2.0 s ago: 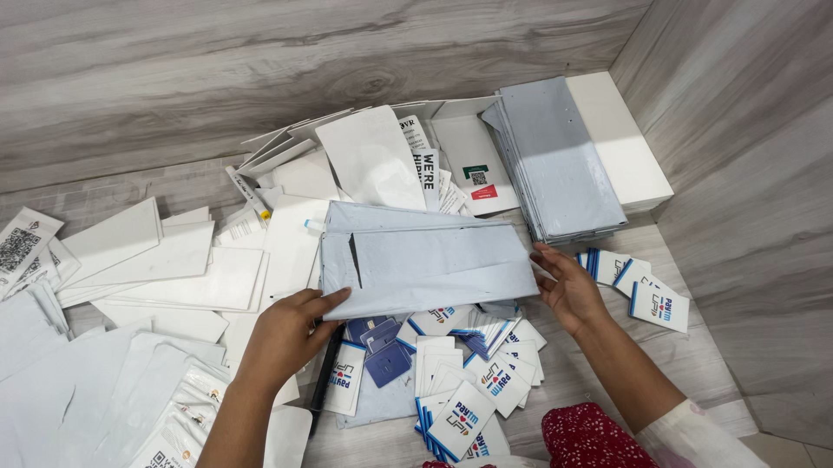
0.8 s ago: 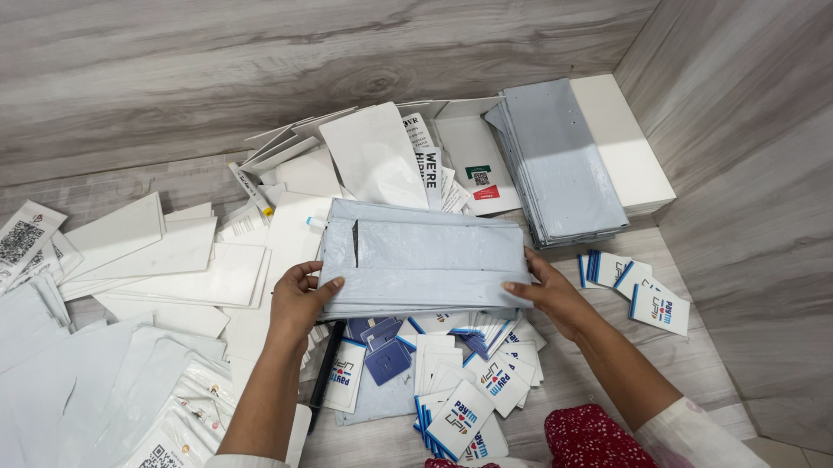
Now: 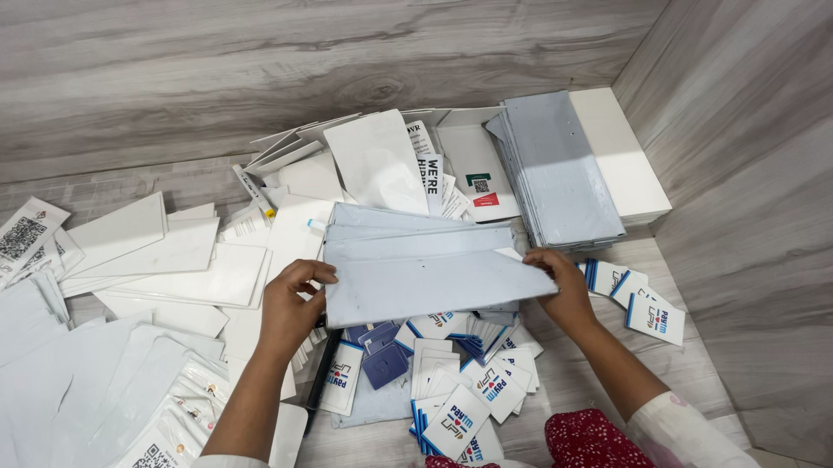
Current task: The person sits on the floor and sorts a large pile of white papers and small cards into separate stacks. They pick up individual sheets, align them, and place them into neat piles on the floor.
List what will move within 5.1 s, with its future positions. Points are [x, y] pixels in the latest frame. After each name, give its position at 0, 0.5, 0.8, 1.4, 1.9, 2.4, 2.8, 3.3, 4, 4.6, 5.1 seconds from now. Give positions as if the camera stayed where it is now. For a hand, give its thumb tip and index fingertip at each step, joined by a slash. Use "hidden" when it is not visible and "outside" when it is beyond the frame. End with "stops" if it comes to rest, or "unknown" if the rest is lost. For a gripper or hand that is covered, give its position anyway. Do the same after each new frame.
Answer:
thick bundle of grey envelopes: [436, 279] [428, 292] [421, 278] [427, 263] [409, 241] [413, 253] [404, 262] [405, 278] [509, 186] [471, 164] [587, 163]
left hand: [325, 290]/[333, 278] [397, 326]/[355, 272] [386, 328]/[363, 261] [370, 285]/[322, 237] [338, 259]/[285, 230] [310, 266]/[304, 249] [321, 252]/[287, 238] [409, 298]/[399, 278] [440, 252]/[427, 238] [447, 247]/[420, 222] [566, 215]/[540, 205]
right hand: [528, 284]/[526, 260] [506, 297]/[527, 260] [497, 283]/[520, 250] [524, 260]/[519, 260] [528, 247]/[538, 222] [542, 237]/[538, 229] [530, 240]/[531, 220] [504, 255]/[499, 240] [499, 254]/[512, 215] [486, 244]/[498, 211] [612, 250]/[610, 243]

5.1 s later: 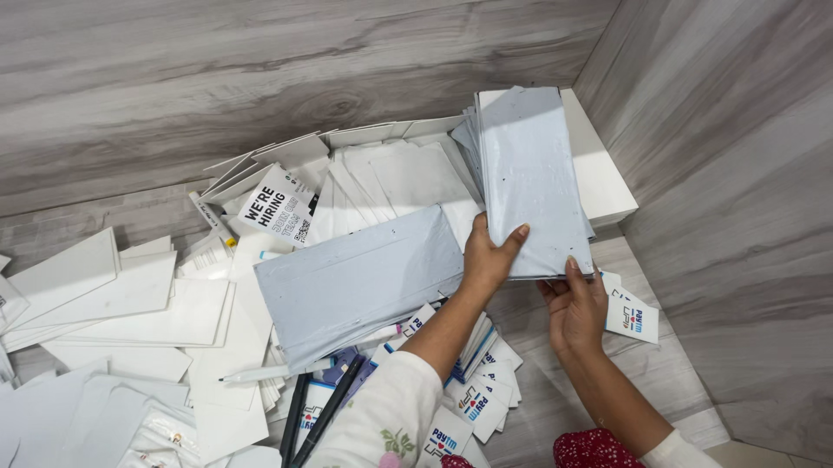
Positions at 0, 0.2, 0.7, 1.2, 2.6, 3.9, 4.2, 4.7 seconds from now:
thick bundle of grey envelopes: [534, 182] [534, 176] [531, 178] [529, 164] [513, 195] stops
thin bundle of grey envelopes: [361, 282] [361, 282] [361, 282] [361, 282] [426, 213] [384, 278] [389, 287] [415, 258]
left hand: [525, 227]/[501, 217] [531, 216]/[505, 212] [536, 276]/[475, 208] [534, 264]/[481, 198] [348, 278]/[348, 281] [287, 282]/[281, 281] [290, 285]/[283, 272] [329, 292]/[331, 274]
right hand: [571, 261]/[571, 251] [591, 253]/[612, 237] [581, 248]/[588, 232] [579, 237]/[578, 225] [428, 282]/[428, 278] [490, 251]/[492, 259] [487, 256]/[489, 260] [540, 244]/[527, 229]

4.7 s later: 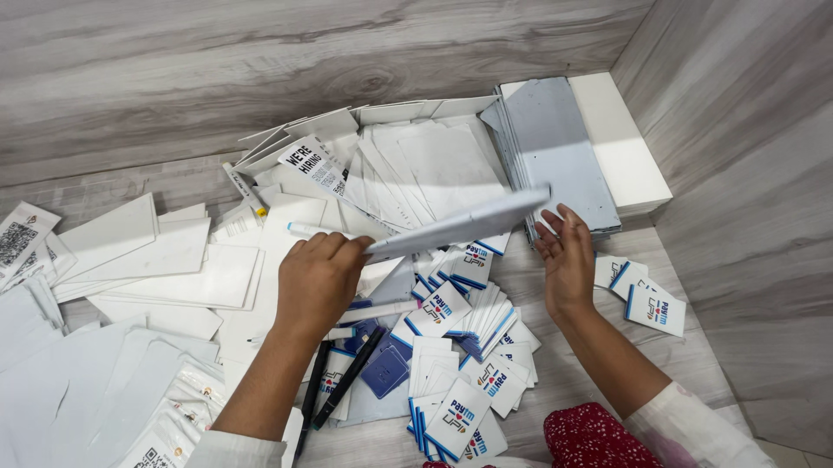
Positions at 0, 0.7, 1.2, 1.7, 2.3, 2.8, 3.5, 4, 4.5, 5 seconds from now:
thin bundle of grey envelopes: [449, 226] [552, 159] [551, 152] [549, 155] [537, 154] stops
bundle of long white cards: hidden hidden hidden hidden [321, 254] [320, 243] [355, 228] [386, 226] [384, 235] [387, 240]
"We're hiring" card: [315, 166] [315, 166] [315, 166] [315, 166] [315, 166] [344, 164] [381, 211] stops
white marker with light blue cap: [315, 233] [315, 233] [315, 233] [315, 233] [315, 233] [389, 208] hidden hidden hidden hidden
left hand: [364, 255]/[367, 238] [533, 196]/[508, 178] [539, 195]/[509, 171] [541, 222]/[521, 188] [256, 288]/[222, 265] [311, 277]/[276, 233] [391, 232]/[342, 208] [424, 227]/[403, 200] [383, 241]/[345, 226] [377, 244]/[335, 230]
right hand: [573, 221]/[558, 208] [593, 215]/[603, 199] [596, 205]/[600, 192] [595, 208]/[600, 190] [399, 300]/[388, 280] [388, 248]/[394, 225] [395, 230]/[400, 231] [425, 216]/[411, 221] [404, 236]/[407, 232] [403, 240]/[411, 229]

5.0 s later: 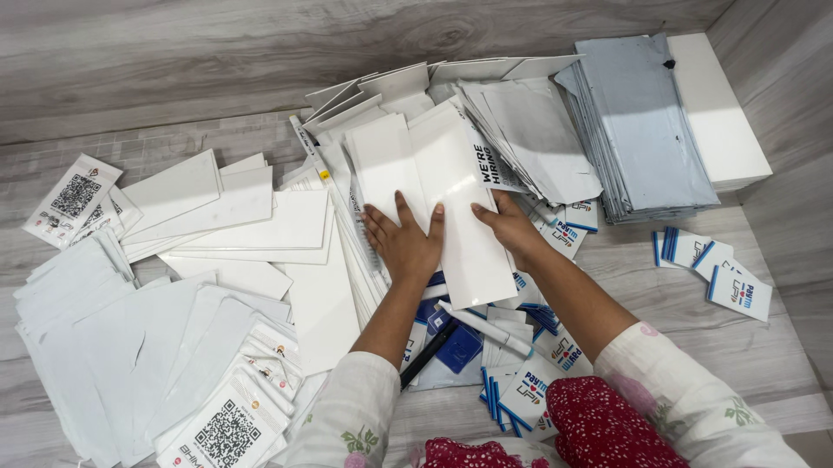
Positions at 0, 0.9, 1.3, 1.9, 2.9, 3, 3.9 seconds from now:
bundle of long white cards: [456, 205] [505, 123] [458, 231] [452, 232] [684, 116] [706, 116] [694, 100]
left hand: [444, 209]/[397, 194] [452, 187]/[429, 131] [463, 232]/[464, 211] [362, 212]/[365, 211] [671, 169]/[649, 148] [694, 162]/[669, 144] [650, 192]/[642, 151]
right hand: [473, 206]/[476, 196] [652, 149]/[681, 96] [528, 238]/[540, 217] [525, 228]/[525, 218] [723, 204]/[698, 202] [743, 201]/[714, 202] [724, 160]/[706, 194]

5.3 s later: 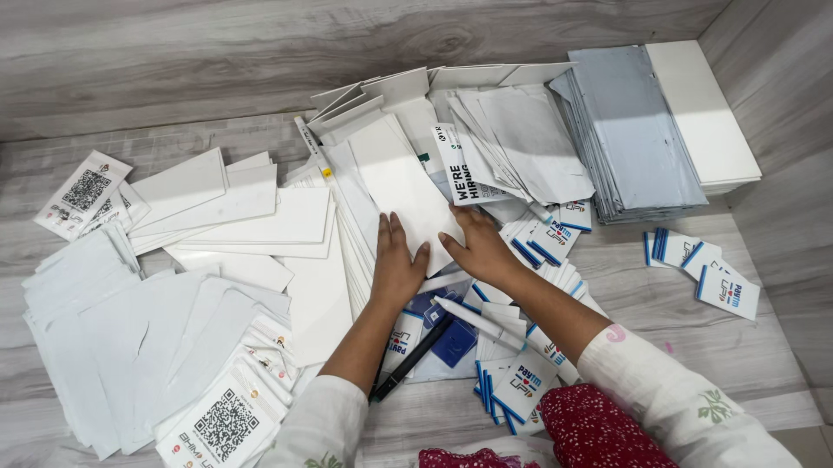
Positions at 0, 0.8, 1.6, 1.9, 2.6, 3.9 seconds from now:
bundle of long white cards: [407, 192] [430, 180] [413, 197] [425, 192] [421, 190] [414, 193]
loose bunch of long white cards: [177, 186] [177, 186] [177, 189] [261, 204] [290, 204] [271, 205]
left hand: [427, 244]/[392, 213] [448, 213]/[414, 188] [258, 210]/[205, 193] [293, 235]/[259, 202] [261, 189]/[224, 147] [391, 222]/[355, 199]
right hand: [439, 236]/[452, 204] [455, 209]/[455, 202] [440, 234]/[445, 205] [446, 222]/[460, 207] [448, 221]/[462, 208] [400, 235]/[401, 227]

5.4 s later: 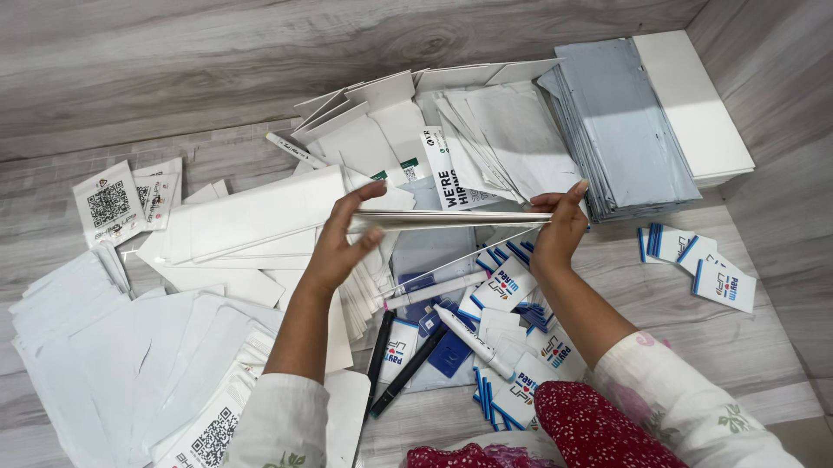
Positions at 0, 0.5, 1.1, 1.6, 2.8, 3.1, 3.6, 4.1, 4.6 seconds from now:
bundle of long white cards: [449, 220] [442, 230] [449, 230] [476, 213] [697, 105] [691, 98] [696, 103] stops
small bunch of Paytm cards: [699, 261] [699, 261] [699, 261] [699, 261] [699, 261] [699, 261] [699, 261] [621, 291] hidden
left hand: [384, 232]/[381, 186] [379, 240]/[346, 191] [405, 239]/[367, 201] [424, 192]/[388, 170] [696, 200]/[662, 135] [691, 203]/[691, 123] [663, 198]/[667, 156] [466, 216]/[455, 198] [437, 203]/[430, 195]
right hand: [586, 185]/[536, 208] [568, 191]/[533, 216] [551, 197]/[533, 224] [597, 212]/[568, 236] [726, 184]/[708, 180] [732, 182]/[713, 181] [701, 218]/[710, 202] [561, 277]/[565, 245] [497, 213]/[513, 167]

